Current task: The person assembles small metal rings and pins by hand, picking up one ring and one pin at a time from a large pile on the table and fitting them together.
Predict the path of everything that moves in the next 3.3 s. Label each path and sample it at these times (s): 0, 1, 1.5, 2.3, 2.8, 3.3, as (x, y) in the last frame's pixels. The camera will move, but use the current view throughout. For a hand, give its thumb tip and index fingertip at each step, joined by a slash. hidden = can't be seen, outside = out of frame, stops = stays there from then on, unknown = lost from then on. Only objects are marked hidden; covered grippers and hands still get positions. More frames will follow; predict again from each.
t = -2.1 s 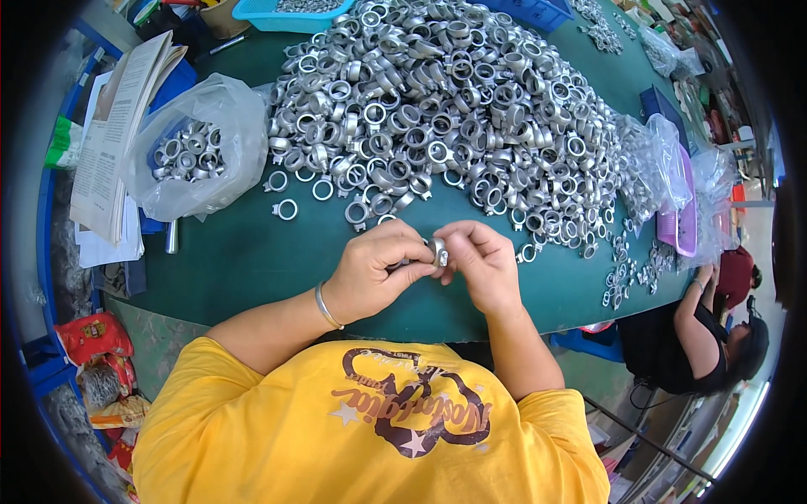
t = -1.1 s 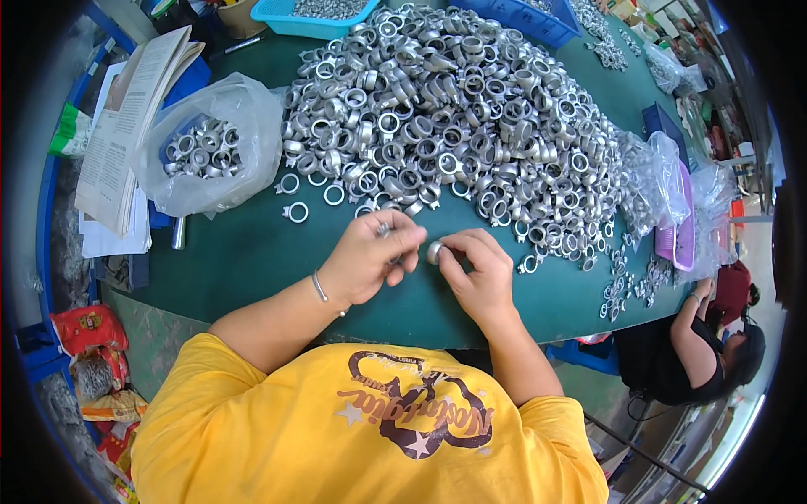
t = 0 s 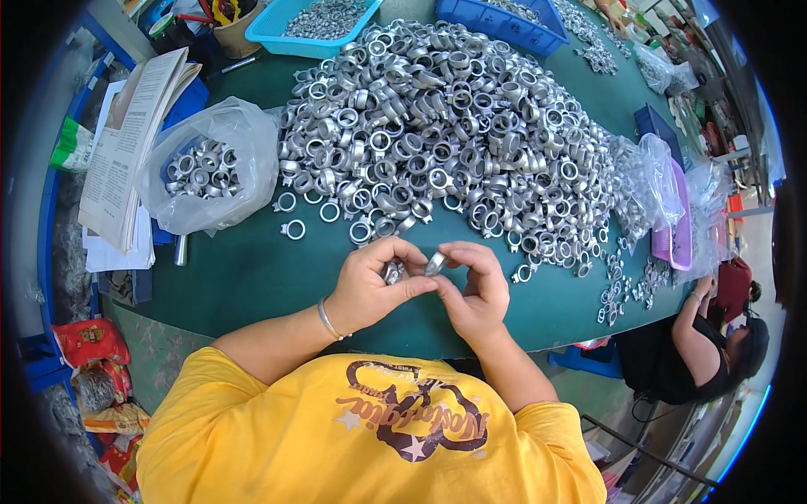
silver metal ring: (392, 271) (379, 256) (385, 276) hidden hidden hidden
silver metal ring: (435, 263) (391, 255) (397, 270) hidden hidden hidden
silver metal ring: hidden (425, 245) (435, 261) (367, 245) hidden hidden
silver metal ring: hidden hidden hidden (421, 211) (434, 244) (437, 252)
left hand: (424, 278)/(425, 262) (417, 258)/(417, 254) (425, 280)/(424, 270) (362, 220)/(370, 216) (273, 151)/(271, 143) (430, 269)/(428, 257)
right hand: (436, 276)/(453, 253) (431, 258)/(439, 249) (452, 252)/(444, 240) (435, 229)/(433, 217) (436, 258)/(447, 230) (443, 267)/(446, 257)

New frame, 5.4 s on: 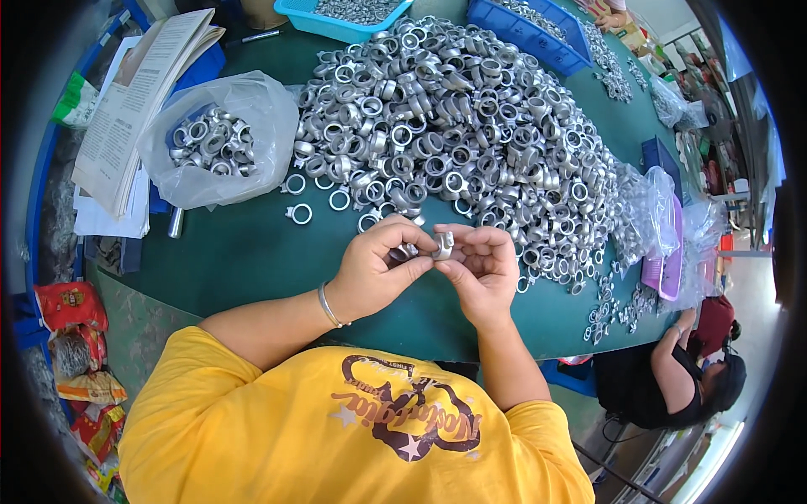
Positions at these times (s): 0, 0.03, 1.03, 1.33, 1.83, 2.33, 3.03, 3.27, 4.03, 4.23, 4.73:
silver metal ring: (402, 253) (402, 253) (393, 233) (389, 251) (392, 262) (395, 270) hidden hidden hidden hidden hidden
silver metal ring: (443, 246) (444, 246) (412, 245) (402, 245) (404, 254) hidden hidden hidden hidden hidden hidden
silver metal ring: hidden hidden (449, 205) (435, 237) (439, 255) (415, 260) hidden hidden hidden hidden hidden
silver metal ring: hidden hidden hidden hidden hidden hidden (463, 210) (443, 239) (443, 257) (455, 248) (432, 246)
left hand: (429, 262)/(432, 252) (429, 261)/(432, 251) (416, 234)/(420, 232) (428, 257)/(425, 246) (427, 262)/(428, 245) (417, 239)/(427, 245) (332, 165)/(326, 153) (434, 253)/(433, 238) (435, 266)/(431, 259) (429, 255)/(423, 243) (418, 223)/(421, 230)
right hand: (442, 262)/(463, 235) (443, 263)/(466, 236) (447, 225)/(453, 214) (448, 246)/(449, 233) (452, 256)/(450, 241) (466, 244)/(468, 237) (463, 229)/(471, 218) (442, 257)/(452, 243) (453, 246)/(437, 238) (462, 263)/(468, 234) (468, 224)/(472, 218)

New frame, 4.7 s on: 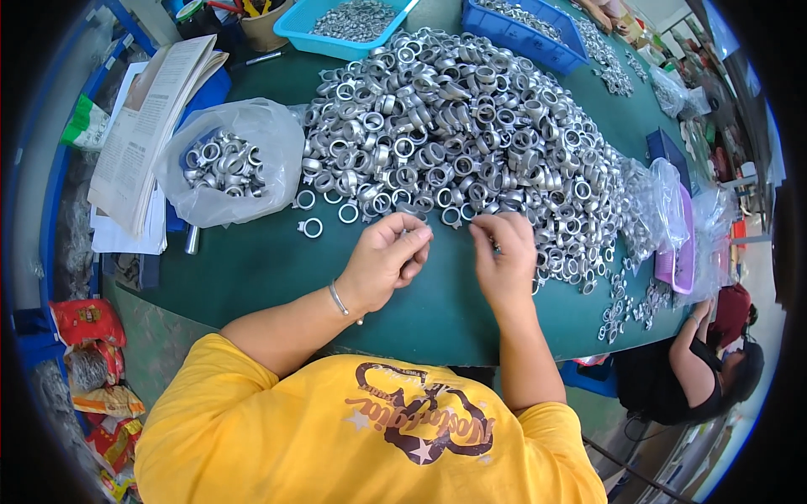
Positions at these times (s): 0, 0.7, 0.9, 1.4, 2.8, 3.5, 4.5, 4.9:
silver metal ring: (438, 253) (407, 251) (409, 255) (409, 258) (406, 258) hidden hidden hidden
silver metal ring: hidden hidden hidden hidden (451, 255) (350, 244) hidden hidden
left hand: (423, 231)/(427, 238) (440, 255)/(439, 246) (440, 261)/(441, 252) (440, 266)/(440, 254) (439, 265)/(439, 253) (343, 188)/(349, 192) (430, 254)/(435, 252) (432, 259)/(437, 259)
right hand: (474, 230)/(476, 223) (456, 253)/(457, 241) (455, 259)/(467, 235) (447, 269)/(468, 248) (463, 255)/(459, 237) (451, 228)/(456, 218) (442, 270)/(471, 228) (444, 268)/(461, 228)

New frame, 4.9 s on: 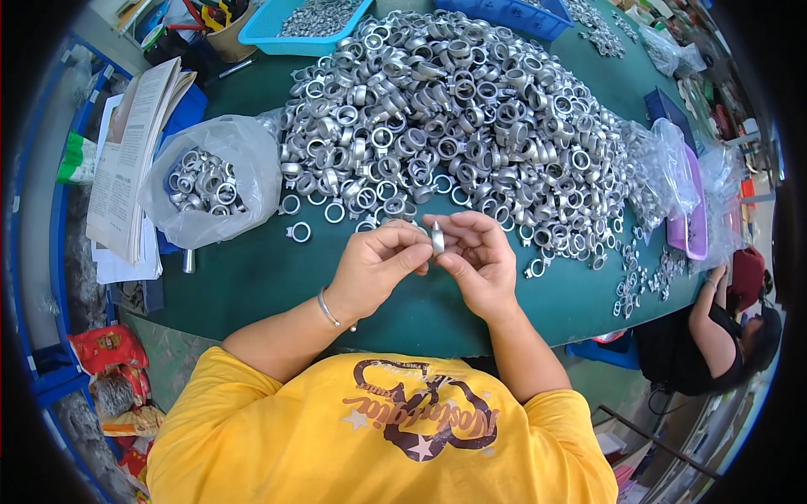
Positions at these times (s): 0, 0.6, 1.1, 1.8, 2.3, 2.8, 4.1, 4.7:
silver metal ring: (438, 239) (440, 241) (442, 249) (368, 217) (400, 247) (402, 260) (397, 245) (396, 239)
silver metal ring: hidden hidden hidden (419, 236) (439, 238) (445, 249) hidden hidden
left hand: (426, 251)/(431, 250) (426, 244)/(432, 237) (427, 254)/(432, 240) (389, 205)/(393, 205) (430, 250)/(431, 240) (436, 264)/(434, 255) (428, 244)/(430, 239) (424, 243)/(424, 236)
right hand: (439, 258)/(454, 215) (437, 261)/(465, 220) (440, 260)/(445, 242) (433, 231)/(438, 224) (447, 237)/(443, 230) (459, 231)/(444, 223) (460, 216)/(450, 202) (451, 246)/(467, 217)

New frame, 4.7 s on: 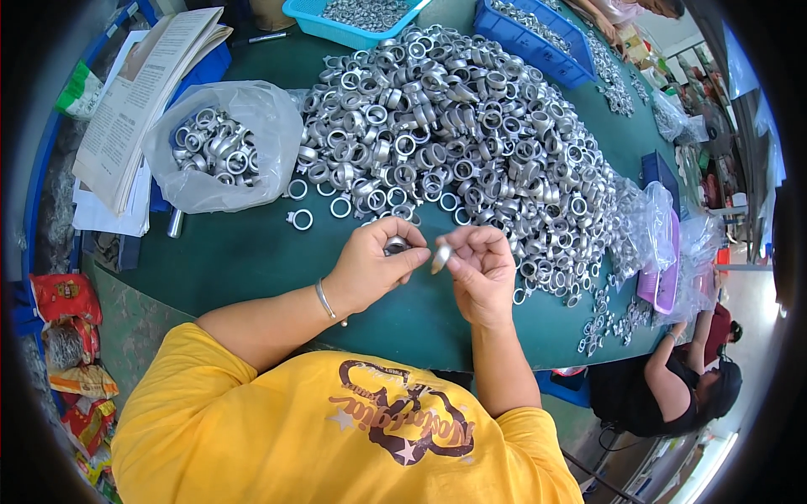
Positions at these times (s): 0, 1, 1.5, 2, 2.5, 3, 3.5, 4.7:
silver metal ring: (441, 257) (313, 208) (227, 176) hidden hidden hidden hidden hidden
silver metal ring: hidden (441, 213) (455, 237) (443, 246) (429, 258) (435, 257) hidden hidden
silver metal ring: hidden (396, 252) (396, 252) (396, 252) (396, 252) (396, 252) (396, 252) (416, 255)
left hand: (423, 255)/(423, 247) (451, 365)/(455, 344) (214, 116)/(246, 140) (404, 249)/(402, 231) (421, 271)/(419, 261) (414, 237)/(424, 245) (241, 151)/(239, 138) (411, 270)/(411, 260)
right hand: (451, 262)/(472, 238) (440, 229)/(450, 223) (458, 257)/(473, 241) (443, 267)/(467, 245) (450, 240)/(439, 226) (434, 271)/(444, 248) (414, 226)/(420, 217) (422, 269)/(423, 261)

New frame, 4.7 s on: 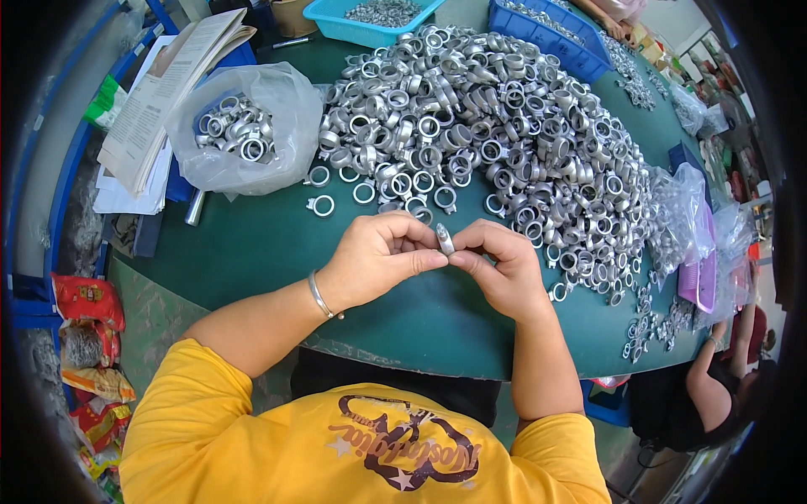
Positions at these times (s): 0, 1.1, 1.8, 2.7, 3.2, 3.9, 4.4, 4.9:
silver metal ring: (445, 241) (431, 255) (398, 234) (401, 248) (405, 243) (396, 239) (390, 236) hidden
silver metal ring: hidden hidden (442, 222) (445, 238) (440, 236) (650, 218) hidden hidden
silver metal ring: hidden hidden hidden hidden hidden (419, 241) (437, 249) (437, 254)
left hand: (439, 257)/(439, 247) (420, 223)/(441, 242) (434, 236)/(435, 230) (440, 258)/(432, 245) (432, 248)/(429, 238) (394, 187)/(398, 184) (425, 244)/(422, 239) (423, 274)/(426, 261)
right hand: (453, 257)/(453, 249) (458, 261)/(460, 236) (452, 233)/(455, 222) (446, 255)/(470, 219) (443, 252)/(445, 222) (636, 206)/(640, 193) (446, 253)/(450, 245) (444, 267)/(447, 238)

